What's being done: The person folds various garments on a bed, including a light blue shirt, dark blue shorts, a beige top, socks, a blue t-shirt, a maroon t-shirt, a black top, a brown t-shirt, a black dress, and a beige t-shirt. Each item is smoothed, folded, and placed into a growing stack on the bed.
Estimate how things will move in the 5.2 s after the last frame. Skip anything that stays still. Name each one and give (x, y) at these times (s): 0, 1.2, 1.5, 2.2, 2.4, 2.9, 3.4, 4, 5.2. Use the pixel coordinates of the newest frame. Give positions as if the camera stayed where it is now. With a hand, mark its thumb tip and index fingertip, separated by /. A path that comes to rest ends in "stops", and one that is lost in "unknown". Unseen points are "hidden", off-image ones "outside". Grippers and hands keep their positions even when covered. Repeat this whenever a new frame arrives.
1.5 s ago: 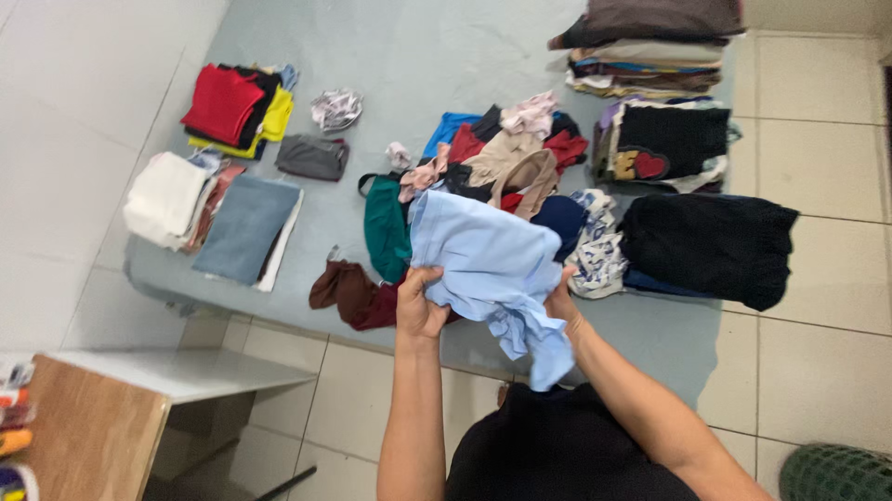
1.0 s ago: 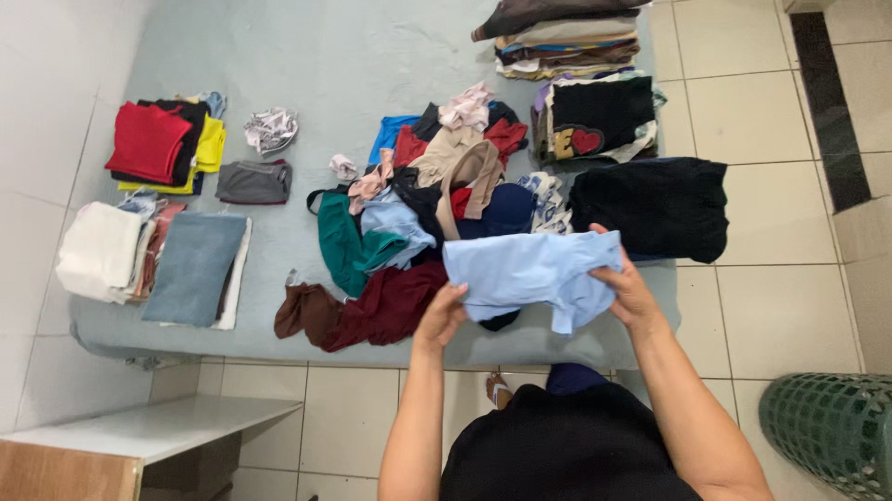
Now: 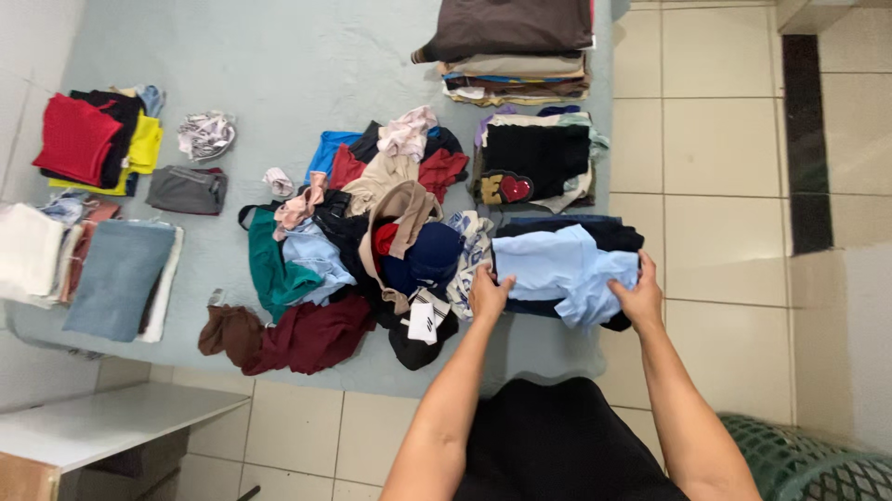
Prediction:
light blue t-shirt: (566, 271) (515, 271) stops
light blue button-up shirt: (314, 259) (314, 259) (314, 259) (336, 259) (322, 254) (346, 275) (353, 281) (350, 297) (295, 306)
left hand: (514, 277)/(489, 263) (341, 303)/(329, 291) (312, 279)/(311, 256) (256, 269)/(266, 255) (229, 252)/(248, 243) (291, 326)/(270, 302) (268, 325)/(272, 309) (238, 283)/(249, 289) (308, 306)/(311, 305)
right hand: (607, 279)/(643, 247) (480, 273)/(499, 233) (407, 304)/(413, 268) (346, 274)/(347, 275) (336, 279)/(325, 275) (390, 310)/(397, 269) (411, 296)/(398, 275) (412, 229)/(424, 228) (289, 321)/(285, 292)

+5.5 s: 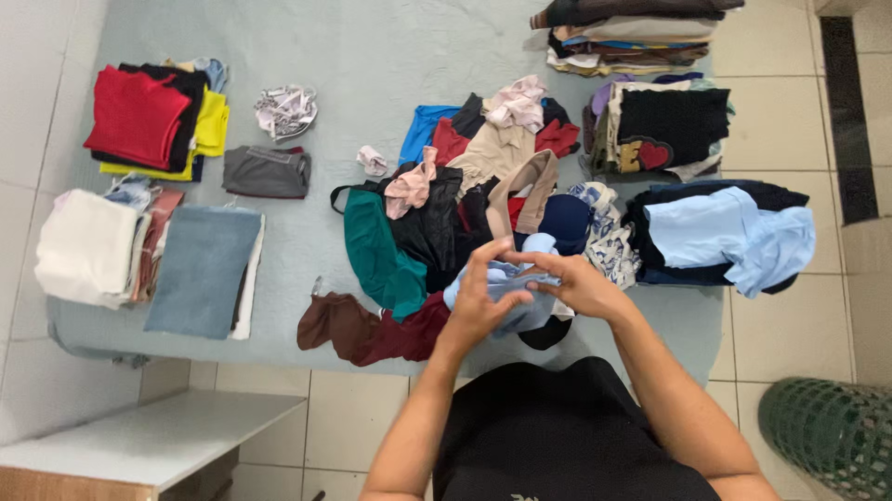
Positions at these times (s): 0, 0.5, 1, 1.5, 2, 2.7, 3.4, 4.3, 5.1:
light blue button-up shirt: (509, 285) (571, 268) (803, 252) (797, 207) (738, 222) (753, 210) (739, 219) stops
navy blue bra: (564, 221) (564, 221) (564, 221) (564, 221) (564, 221) (564, 221) (573, 220) (601, 247) (607, 258)
left hand: (527, 295)/(505, 253) (526, 283)/(526, 265) (819, 297)/(801, 274) (730, 227)/(710, 225) (675, 221)/(660, 212) (677, 216)/(660, 195) (559, 232)/(546, 221) (607, 281)/(603, 267) (544, 345)/(551, 308)
right hand: (531, 291)/(511, 256) (637, 253)/(631, 233) (866, 215)/(872, 201) (791, 173)/(805, 129) (810, 225)/(851, 209) (749, 230)/(790, 186) (698, 239)/(731, 202) (625, 254)/(620, 228) (675, 218)/(644, 178)

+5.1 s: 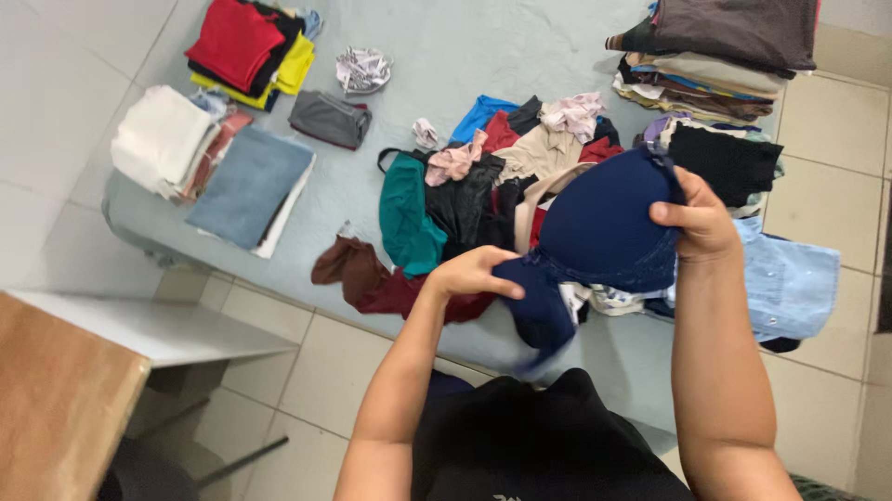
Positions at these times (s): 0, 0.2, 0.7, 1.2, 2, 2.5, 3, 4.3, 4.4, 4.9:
navy blue bra: (592, 244) (493, 242) (365, 224) (362, 183) (346, 123) (319, 76) (330, 41) (366, 59) stops
beige bra: (541, 195) (541, 195) (541, 195) (541, 195) (541, 195) (541, 195) (541, 195) (541, 195) (541, 195) (561, 192)
left hand: (517, 296)/(533, 275) (422, 262)/(453, 249) (311, 194)/(326, 176) (327, 190)/(313, 166) (327, 163)/(323, 125) (304, 118)/(300, 103) (287, 91)/(285, 74) (317, 172)/(320, 166) (325, 172)/(328, 166) (381, 197)/(384, 191)
right hand: (654, 214)/(638, 178) (560, 228)/(562, 211) (394, 236)/(395, 213) (417, 200)/(363, 210) (340, 145)/(351, 135) (301, 130)/(302, 69) (337, 65)/(328, 47) (337, 108)/(347, 70) (362, 128)/(374, 95) (519, 200)/(541, 203)

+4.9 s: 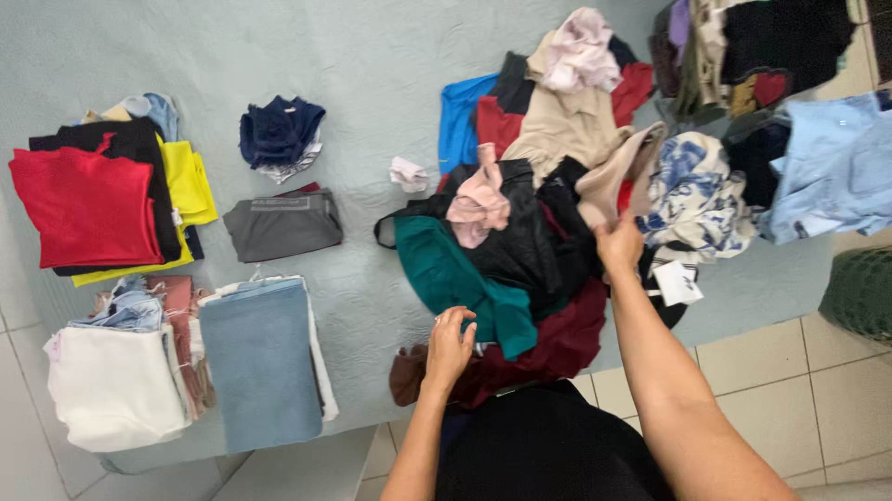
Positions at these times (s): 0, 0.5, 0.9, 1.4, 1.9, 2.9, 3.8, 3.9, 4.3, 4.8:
beige bra: (620, 181) (615, 302) (631, 355) (593, 386) (582, 347) (510, 319) (500, 299) (498, 302) (504, 340) (495, 307)
left hand: (473, 325)/(470, 315) (568, 338)/(566, 289) (575, 378)/(583, 344) (542, 411)/(562, 377) (532, 360)/(553, 329) (463, 328)/(470, 306) (438, 299)/(448, 296) (440, 306)/(450, 300) (425, 316)/(500, 303) (469, 346)/(447, 289)
right hand: (594, 222)/(619, 212) (636, 308)/(631, 304) (700, 363)/(669, 354) (637, 388)/(619, 368) (591, 332)/(586, 335) (541, 396)/(560, 318) (587, 334)/(564, 327) (596, 343)/(566, 328) (547, 421)/(562, 399) (596, 348)/(527, 342)

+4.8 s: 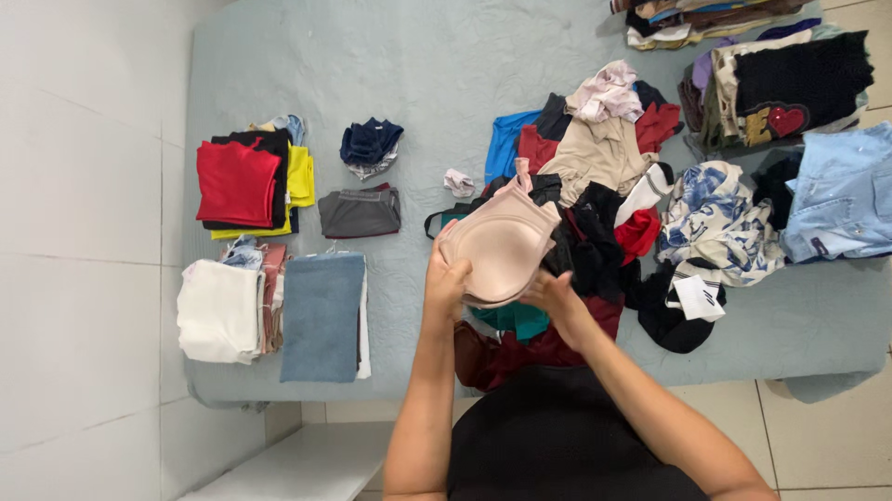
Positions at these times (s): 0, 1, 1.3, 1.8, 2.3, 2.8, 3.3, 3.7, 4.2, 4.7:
navy blue bra: (371, 141) (371, 141) (371, 141) (371, 141) (371, 141) (371, 153) (382, 151) (396, 162) stops
beige bra: (499, 250) (465, 229) (444, 210) (385, 137) (395, 132) (400, 141) (404, 148) (407, 153) (412, 160) (412, 160)
white bra with black lace pattern: (372, 167) (372, 167) (372, 167) (372, 167) (372, 167) (375, 166) (394, 150) (378, 141) stops
left hand: (467, 266)/(456, 222) (442, 228)/(424, 208) (397, 216)/(396, 202) (376, 254)/(383, 250) (348, 241)/(359, 239) (337, 158)/(355, 152) (382, 149)/(387, 128) (383, 138)/(376, 123) (384, 138)/(372, 122) (395, 159)/(389, 141)
right hand: (571, 271)/(519, 273) (481, 294)/(460, 241) (448, 236)/(447, 221) (375, 155)/(379, 141) (350, 162)/(371, 129) (366, 165)/(379, 140) (403, 163)/(410, 159) (403, 179)/(414, 161) (416, 196)/(417, 179) (447, 202)/(444, 186)

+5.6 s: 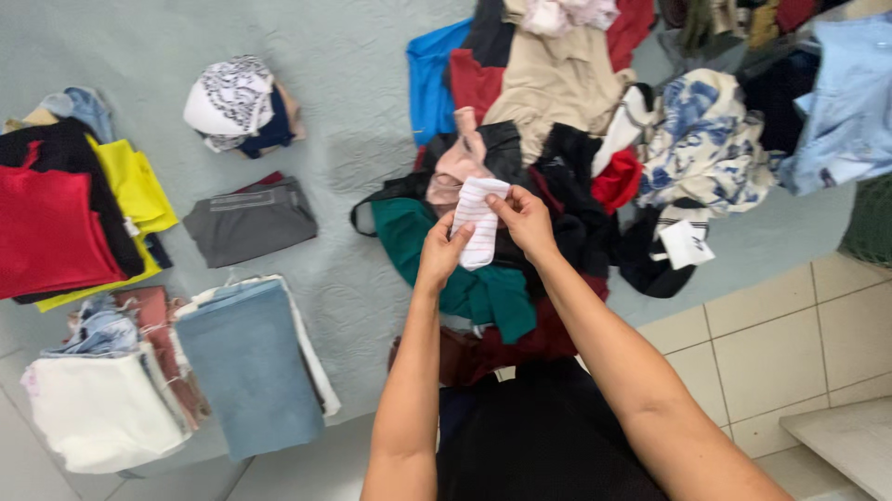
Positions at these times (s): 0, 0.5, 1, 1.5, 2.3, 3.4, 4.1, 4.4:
small pale striped sock: (478, 221) (504, 245) (492, 255) (492, 255) (492, 255) (492, 255) (492, 255) (482, 261)
long white sock with black heel and stripes: (623, 128) (637, 128) (626, 213) (623, 270) (402, 281) (293, 96) (292, 87) (292, 87)
left hand: (473, 224)/(474, 214) (502, 239)/(488, 229) (582, 210)/(590, 194) (579, 233)/(575, 216) (319, 329)/(321, 320) (328, 148)/(316, 138) (375, 225)/(377, 220) (488, 262)/(493, 259)
right hand: (489, 197)/(489, 198) (599, 164)/(606, 145) (649, 217)/(651, 193) (641, 301)/(632, 274) (457, 207)/(463, 184) (304, 71)/(304, 67) (509, 227)/(507, 214) (639, 289)/(663, 274)

